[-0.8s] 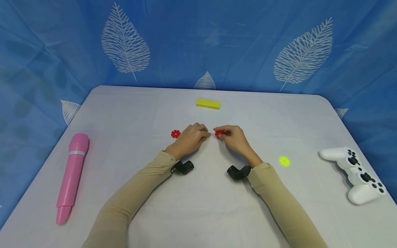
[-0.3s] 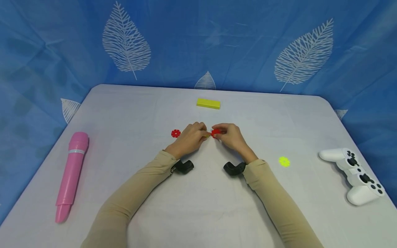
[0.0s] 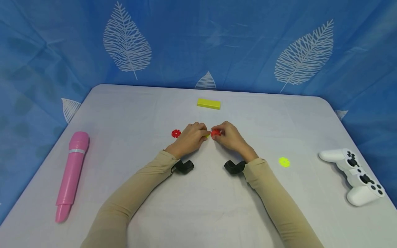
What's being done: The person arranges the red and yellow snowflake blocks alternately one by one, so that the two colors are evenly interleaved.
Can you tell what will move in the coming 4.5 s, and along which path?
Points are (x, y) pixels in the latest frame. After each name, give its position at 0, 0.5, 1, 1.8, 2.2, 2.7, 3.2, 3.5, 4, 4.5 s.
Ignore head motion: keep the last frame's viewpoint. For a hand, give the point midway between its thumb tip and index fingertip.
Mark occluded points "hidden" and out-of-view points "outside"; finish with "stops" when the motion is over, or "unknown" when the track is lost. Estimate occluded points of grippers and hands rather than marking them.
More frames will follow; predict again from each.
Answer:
left hand: (209, 137) (210, 136) (210, 137) (218, 137) stops
right hand: (214, 133) (213, 133) (213, 133) (248, 143) (276, 148) (293, 161) (285, 165) stops

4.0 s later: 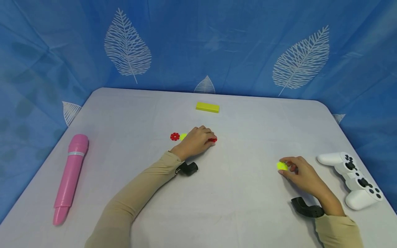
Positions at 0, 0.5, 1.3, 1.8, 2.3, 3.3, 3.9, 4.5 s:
yellow snowflake block: (282, 166) (282, 165) (278, 170) (261, 175) (238, 175) (221, 136) stops
right hand: (283, 167) (283, 167) (276, 171) (260, 176) (238, 174) (219, 135) stops

